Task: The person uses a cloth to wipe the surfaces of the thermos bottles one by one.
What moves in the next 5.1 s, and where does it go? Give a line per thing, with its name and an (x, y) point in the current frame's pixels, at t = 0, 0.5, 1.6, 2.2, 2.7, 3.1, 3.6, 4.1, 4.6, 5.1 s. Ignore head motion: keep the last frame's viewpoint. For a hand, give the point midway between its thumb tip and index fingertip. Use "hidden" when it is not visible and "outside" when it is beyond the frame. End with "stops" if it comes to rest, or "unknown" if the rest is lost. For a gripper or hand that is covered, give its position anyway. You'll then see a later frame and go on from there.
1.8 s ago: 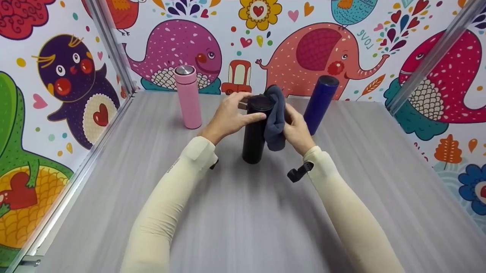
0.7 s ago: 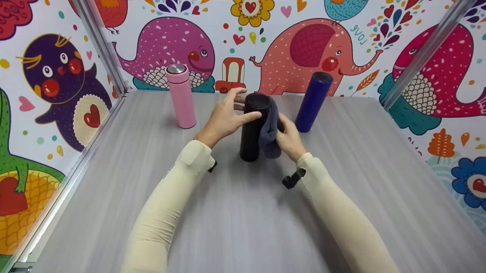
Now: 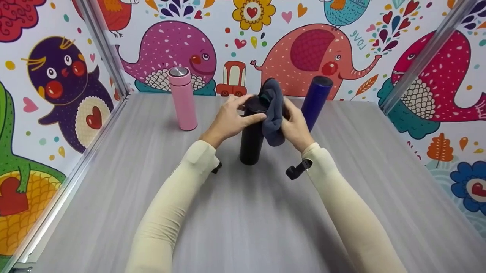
gray-blue cloth: (273, 112) (268, 135) (271, 119) (271, 119) (267, 140) (264, 146) (271, 122) (272, 116) (267, 144) (269, 146)
right hand: (271, 107) (265, 128) (269, 114) (269, 114) (264, 133) (263, 141) (268, 118) (269, 112) (264, 138) (267, 138)

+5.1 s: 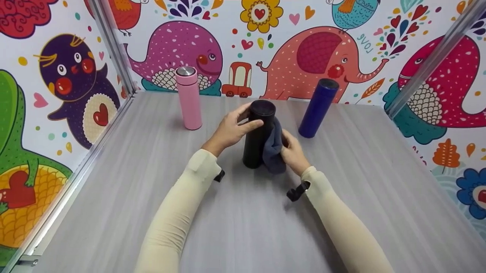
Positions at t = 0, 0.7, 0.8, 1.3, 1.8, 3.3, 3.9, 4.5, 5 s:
black thermos bottle: (256, 136) (256, 137) (257, 136) (256, 139) (257, 137) (257, 137) (249, 113) (245, 99) (245, 101)
gray-blue cloth: (273, 147) (276, 119) (272, 119) (256, 113) (274, 110) (285, 113) (308, 110) (306, 107) (297, 113)
left hand: (259, 115) (259, 114) (259, 114) (257, 117) (258, 114) (261, 118) (234, 100) (215, 93) (217, 95)
right hand: (272, 139) (280, 116) (276, 117) (259, 116) (274, 109) (290, 107) (313, 104) (310, 103) (296, 110)

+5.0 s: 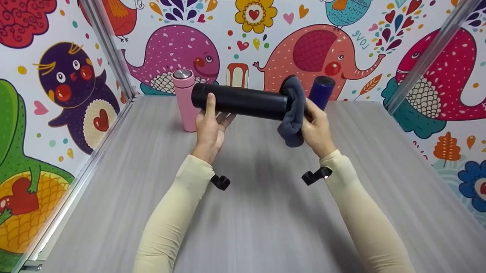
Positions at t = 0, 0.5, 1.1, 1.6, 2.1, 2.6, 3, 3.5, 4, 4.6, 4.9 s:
black thermos bottle: (241, 102) (238, 98) (238, 99) (239, 102) (238, 97) (237, 100) (237, 105) (236, 103) (233, 98) (238, 84) (241, 88)
gray-blue cloth: (293, 111) (288, 122) (289, 118) (293, 111) (290, 121) (290, 111) (292, 111) (288, 123) (293, 137) (302, 154) (305, 157)
left hand: (213, 97) (209, 97) (209, 97) (211, 100) (208, 97) (208, 100) (208, 104) (206, 104) (202, 95) (220, 72) (231, 72)
right hand: (292, 109) (288, 118) (292, 115) (293, 107) (292, 118) (293, 108) (292, 107) (290, 118) (298, 133) (305, 150) (309, 153)

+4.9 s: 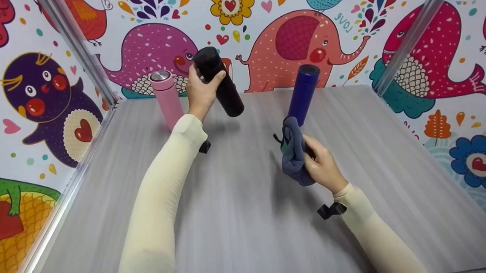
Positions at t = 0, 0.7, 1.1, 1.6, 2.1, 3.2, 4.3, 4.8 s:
black thermos bottle: (222, 85) (229, 101) (230, 102) (228, 98) stops
blue thermos bottle: (301, 96) (301, 96) (301, 96) (301, 96) (301, 96) (301, 96) (287, 98) (253, 134)
gray-blue cloth: (294, 151) (296, 154) (294, 156) (294, 156) (297, 157) (293, 159) (311, 151) (303, 145)
left hand: (211, 69) (224, 84) (225, 86) (219, 114) (214, 141) (287, 70) (293, 83) (263, 110)
right hand: (297, 146) (298, 149) (297, 153) (295, 152) (299, 152) (297, 154) (315, 148) (306, 142)

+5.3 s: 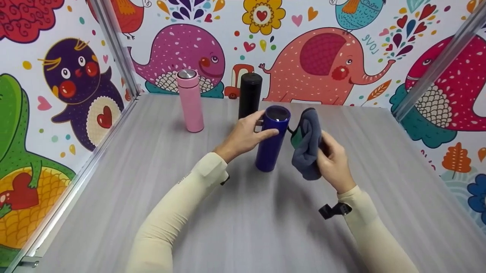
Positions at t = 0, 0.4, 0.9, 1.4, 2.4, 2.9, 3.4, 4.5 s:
gray-blue cloth: (307, 144) (295, 119) (289, 134) (283, 156) (290, 131) (290, 128) (283, 152) (287, 129)
right hand: (311, 140) (298, 114) (287, 133) (281, 150) (288, 128) (288, 126) (281, 146) (285, 126)

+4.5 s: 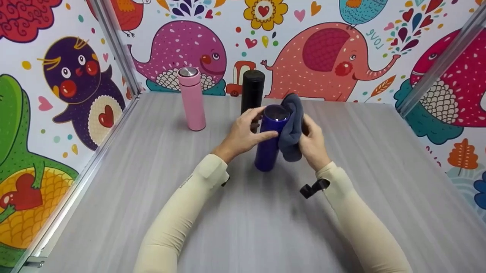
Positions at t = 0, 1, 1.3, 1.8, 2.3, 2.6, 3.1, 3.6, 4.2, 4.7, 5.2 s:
gray-blue cloth: (291, 127) (287, 145) (284, 155) (288, 135) (291, 124) (291, 129) (284, 155) (285, 153) (292, 129) (290, 138) (285, 158)
right hand: (289, 124) (284, 139) (282, 146) (286, 132) (289, 121) (287, 127) (281, 145) (281, 145) (289, 126) (285, 134) (280, 151)

